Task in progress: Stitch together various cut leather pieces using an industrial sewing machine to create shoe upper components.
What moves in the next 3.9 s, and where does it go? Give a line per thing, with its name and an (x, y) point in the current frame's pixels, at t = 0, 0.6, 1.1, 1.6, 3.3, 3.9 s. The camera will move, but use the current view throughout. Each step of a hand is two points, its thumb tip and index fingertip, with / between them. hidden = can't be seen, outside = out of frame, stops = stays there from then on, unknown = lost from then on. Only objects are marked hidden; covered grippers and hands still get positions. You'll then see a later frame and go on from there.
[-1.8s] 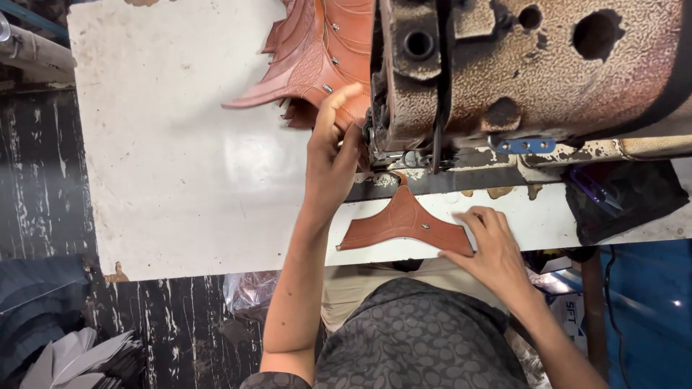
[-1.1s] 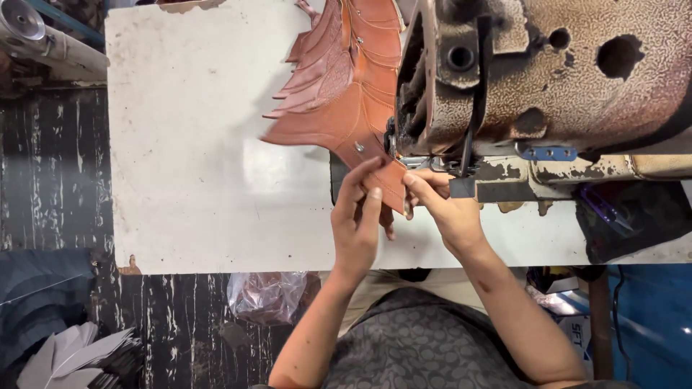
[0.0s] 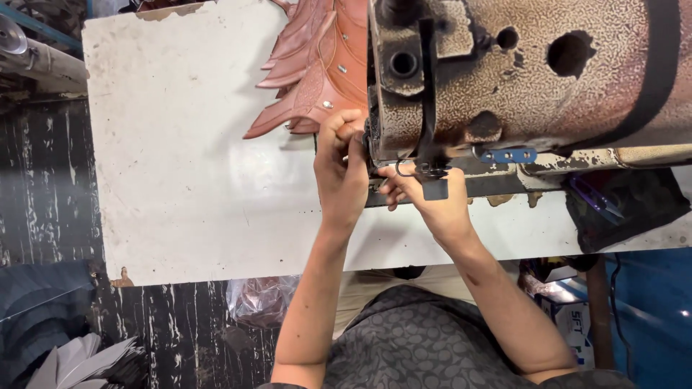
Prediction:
clear plastic bag: (261, 301) (261, 301) (250, 316) (274, 305) (238, 322) (251, 324)
stack of brown leather pieces: hidden hidden hidden (281, 300) (318, 281) (321, 281)
brown leather shoe piece: (314, 100) (350, 96) hidden hidden hidden hidden
left hand: (360, 135)/(358, 118) (328, 289)/(325, 280) (286, 287)/(266, 279) (287, 350)/(291, 352) (330, 245)/(326, 236) (325, 282)/(324, 281)
right hand: (392, 173)/(383, 176) (377, 256)/(372, 261) (286, 311)/(291, 318) (303, 243)/(304, 245) (280, 281)/(283, 289) (286, 278)/(289, 285)

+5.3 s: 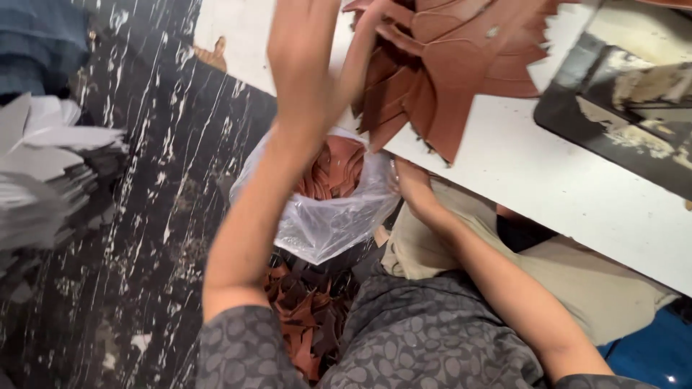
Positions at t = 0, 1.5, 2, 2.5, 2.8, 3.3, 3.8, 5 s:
clear plastic bag: (319, 200) (308, 141) (301, 134) (313, 150) (311, 155) (332, 197) stops
stack of brown leather pieces: (333, 168) (340, 177) (335, 174) (312, 156) (303, 152) (376, 346) (660, 167) outside
right hand: (398, 149)/(395, 167) (398, 140)/(392, 167) (384, 143)/(371, 173) (406, 167)/(384, 179) (417, 154)/(409, 168) (488, 220)/(448, 200) outside outside

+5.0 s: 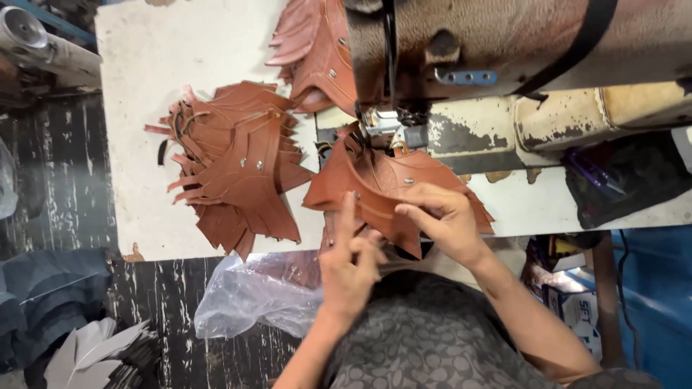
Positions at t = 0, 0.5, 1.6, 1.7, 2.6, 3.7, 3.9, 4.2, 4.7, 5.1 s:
brown leather shoe piece: (355, 194) (304, 102) (317, 17) stops
brown leather shoe piece: hidden hidden (345, 174) (329, 159) (307, 93) (313, 63) stops
brown leather shoe piece: hidden hidden hidden hidden (373, 165) (300, 84) (305, 88) (314, 83) (313, 90) (311, 80)
brown leather shoe piece: hidden hidden hidden hidden hidden (395, 173) (395, 173) (395, 173) (395, 173) (378, 176)
left hand: (373, 233)/(341, 193) (351, 134)/(347, 112) (364, 198)/(344, 162) (376, 199)/(347, 159) (344, 103)/(346, 91) (340, 114)/(334, 90) (346, 107)/(351, 96) (353, 108)/(358, 99) (349, 118)/(354, 105) (348, 107)/(349, 84)
right hand: (401, 212)/(395, 200) (380, 137)/(378, 142) (399, 201)/(397, 198) (390, 180)/(388, 184) (407, 169)/(415, 150) (520, 175)/(529, 155) (663, 181)/(654, 170) (634, 175)/(646, 156) (619, 164)/(623, 141) (380, 185)/(391, 156)

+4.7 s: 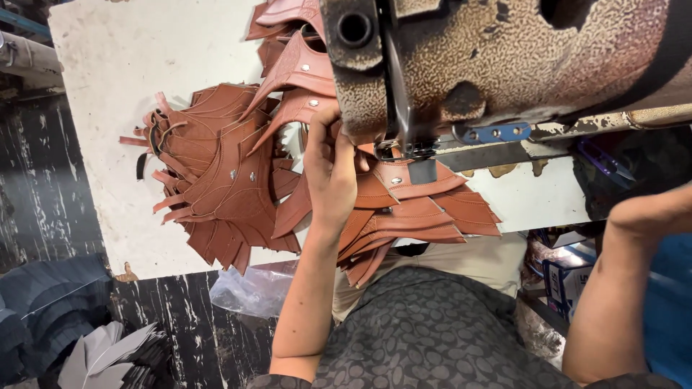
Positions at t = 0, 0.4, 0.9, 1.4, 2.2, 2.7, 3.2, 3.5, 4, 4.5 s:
brown leather shoe piece: (303, 108) (299, 97) (298, 64) (298, 64) hidden hidden hidden hidden hidden hidden
brown leather shoe piece: (402, 182) (385, 191) (319, 182) (298, 124) (258, 41) stops
brown leather shoe piece: hidden hidden hidden hidden (386, 188) (291, 129) (299, 107) (302, 77) (300, 62) (300, 62)
brown leather shoe piece: hidden hidden hidden hidden hidden (382, 212) (382, 212) (382, 212) (390, 180) (306, 136)
left hand: (348, 127)/(352, 112) (346, 115)/(345, 88) (373, 196)/(347, 160) (354, 151)/(350, 129) (359, 176)/(344, 145) (354, 165)/(346, 134) (354, 152)/(352, 127) (354, 116)/(357, 91) (366, 173)/(343, 143) (353, 163)/(346, 133)
right hand: (676, 177)/(679, 142) (387, 202)/(399, 166) (390, 201)/(382, 205) (380, 158)/(378, 161) (436, 188)/(443, 179) (385, 158)/(383, 159) (382, 157)/(378, 155) (389, 153)/(381, 149) (428, 180)/(436, 175) (384, 162)/(381, 169)

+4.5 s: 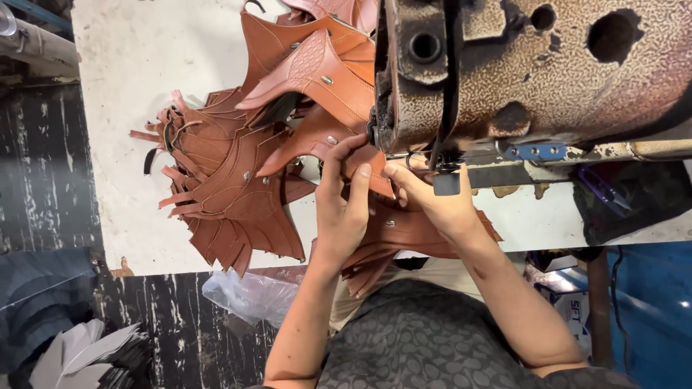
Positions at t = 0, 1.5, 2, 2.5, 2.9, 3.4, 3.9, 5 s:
brown leather shoe piece: (322, 138) (299, 20) stops
brown leather shoe piece: (387, 224) (326, 148) (312, 117) (306, 64) (350, 62) stops
brown leather shoe piece: hidden (392, 229) (392, 229) (392, 229) (381, 227) (383, 216) (307, 160) (331, 93)
left hand: (363, 168)/(359, 138) (368, 194)/(352, 159) (367, 160)/(364, 134) (364, 105)/(369, 83) (355, 82)/(344, 61) (339, 175)/(336, 160) (366, 173)/(357, 147) (366, 115)/(369, 90)
right hand: (393, 169)/(388, 176) (401, 179)/(390, 180) (395, 163)/(392, 162) (398, 170)/(390, 164) (422, 253)/(432, 216) (438, 212)/(435, 200) (395, 170)/(389, 174) (537, 186)/(518, 185)

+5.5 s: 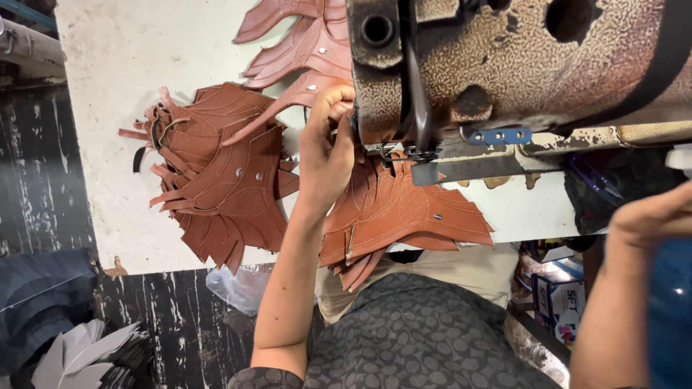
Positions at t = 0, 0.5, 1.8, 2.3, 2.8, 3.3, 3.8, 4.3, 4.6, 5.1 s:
brown leather shoe piece: (311, 49) (311, 49) (311, 49) (311, 49) (304, 42) (315, 52) (322, 68) stops
brown leather shoe piece: (306, 90) (307, 114) (323, 122) (320, 122) (302, 112) (305, 123) (312, 124) (319, 114) (318, 104) (315, 109)
left hand: (353, 111)/(358, 99) (349, 134)/(355, 110) (362, 150)/(361, 115) (357, 149)/(355, 113) (356, 167)/(351, 125) (353, 163)/(350, 130) (353, 165)/(348, 131) (353, 143)/(357, 114) (353, 130)/(359, 104) (342, 159)/(327, 123)
right hand: outside/(675, 181) (673, 190)/(666, 167) unknown

